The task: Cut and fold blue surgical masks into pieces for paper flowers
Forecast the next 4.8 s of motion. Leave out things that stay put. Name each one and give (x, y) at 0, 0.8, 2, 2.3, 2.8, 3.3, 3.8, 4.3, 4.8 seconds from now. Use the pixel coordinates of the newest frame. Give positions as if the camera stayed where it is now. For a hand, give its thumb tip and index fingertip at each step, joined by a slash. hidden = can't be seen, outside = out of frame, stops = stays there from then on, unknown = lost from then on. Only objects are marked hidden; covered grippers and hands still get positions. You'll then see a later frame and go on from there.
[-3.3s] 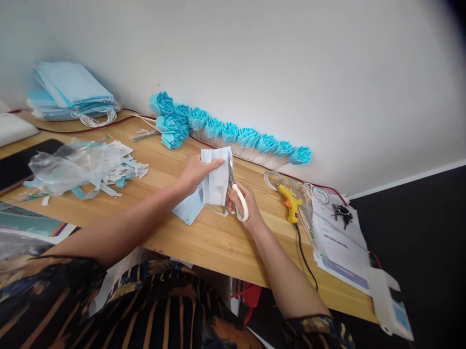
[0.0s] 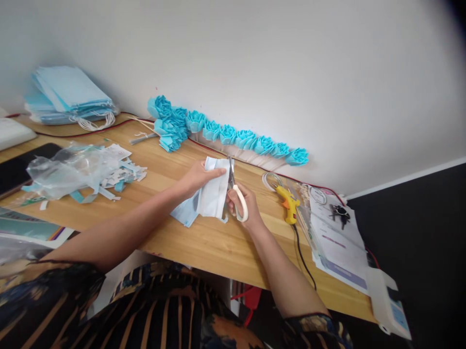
white-handled scissors: (234, 190) (236, 187) (242, 187) (242, 187) (238, 193) (237, 193) (248, 187) (238, 188) (275, 183)
white pleated mask piece: (214, 188) (214, 190) (209, 183) (211, 182) (216, 195) (215, 197) (213, 182) (218, 184) (262, 167)
left hand: (228, 171)/(224, 173) (228, 173)/(225, 174) (217, 164)/(213, 168) (217, 162)/(212, 167) (227, 174)/(234, 179) (229, 177)/(229, 184) (219, 160)/(219, 166) (224, 164)/(228, 169) (230, 211)/(240, 197)
right hand: (227, 188)/(229, 196) (234, 186)/(226, 180) (244, 177)/(231, 176) (243, 179)/(230, 177) (242, 187)/(228, 195) (241, 186)/(227, 190) (251, 184)/(235, 179) (223, 193)/(231, 179) (264, 176)/(265, 174)

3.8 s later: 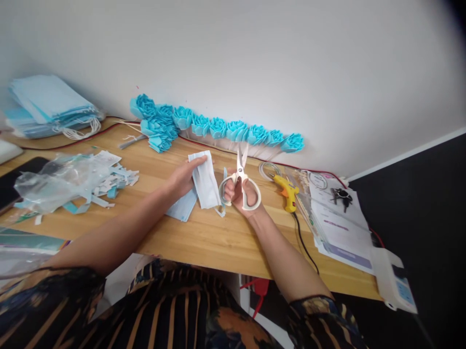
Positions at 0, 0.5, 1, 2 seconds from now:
white-handled scissors: (240, 180) (231, 183) (269, 173) (272, 173)
white pleated mask piece: (205, 179) (210, 181) (255, 158) (264, 158)
thin mask edge strip: (222, 202) (222, 202) (222, 202) (225, 173)
left hand: (209, 156)/(210, 162) (214, 160)/(220, 164) (226, 206)/(236, 191) (224, 170)/(220, 171)
right hand: (243, 177)/(228, 174) (216, 189)/(223, 174) (257, 167)/(259, 165) (262, 168)/(263, 164)

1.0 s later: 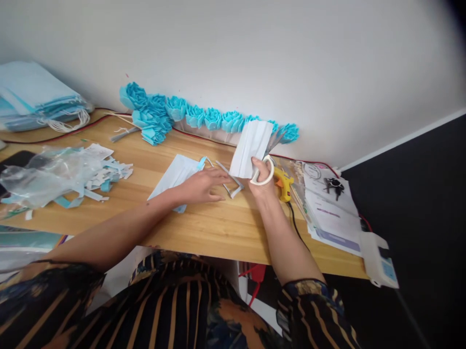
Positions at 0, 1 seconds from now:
thin mask edge strip: (232, 181) (220, 159)
left hand: (223, 197)/(232, 182) (221, 160)/(217, 162)

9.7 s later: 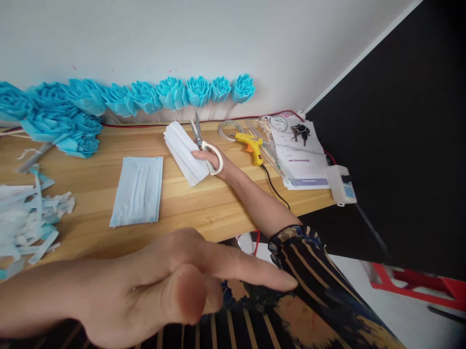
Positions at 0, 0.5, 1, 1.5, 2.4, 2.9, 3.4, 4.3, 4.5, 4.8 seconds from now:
white-handled scissors: (205, 149) (205, 149) (205, 149) (204, 149) (205, 148) (208, 148) (170, 124) (176, 169) (191, 165) (199, 162)
white pleated mask piece: (186, 153) (186, 153) (186, 154) (186, 153) (187, 153) (187, 147) (137, 119) (143, 164) (151, 160) (159, 163)

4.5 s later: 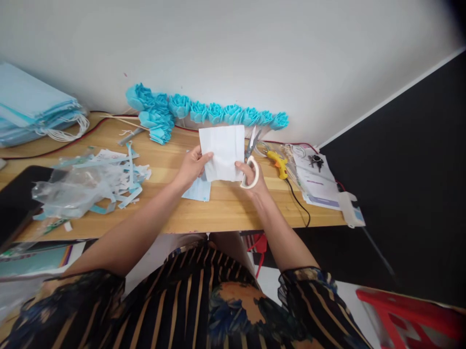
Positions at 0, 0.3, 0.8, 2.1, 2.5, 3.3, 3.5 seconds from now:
white pleated mask piece: (222, 153) (224, 157) (224, 157) (225, 159) (225, 165) (224, 159) (224, 158)
left hand: (215, 154)/(210, 155) (218, 157)/(216, 153) (219, 158)/(217, 155) (225, 159)/(217, 163) (222, 160)/(213, 168) unknown
right hand: (235, 163)/(237, 155) (239, 166)/(240, 153) (239, 158)/(240, 148) (241, 160)/(241, 151) (243, 155)/(238, 152) (244, 156)/(238, 150) (238, 162)/(238, 153)

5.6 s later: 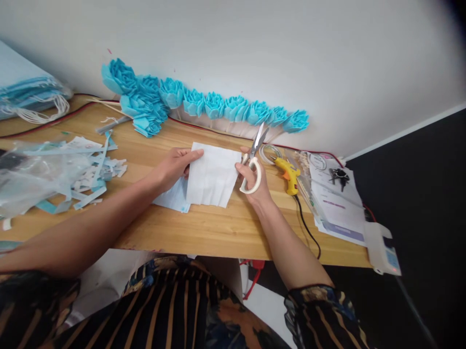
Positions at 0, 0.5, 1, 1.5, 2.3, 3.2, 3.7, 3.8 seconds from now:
white-handled scissors: (253, 162) (255, 162) (249, 163) (242, 167) (250, 164) (246, 169) stops
white pleated mask piece: (213, 174) (218, 174) (209, 160) (210, 159) (212, 154) (207, 146) (213, 154) (214, 154)
right hand: (236, 164)/(240, 152) (240, 162)/(243, 150) (239, 161)/(238, 151) (225, 171)/(230, 156) (234, 166)/(238, 152) (247, 172)/(246, 161) (252, 164)/(252, 169) (252, 159)/(250, 167)

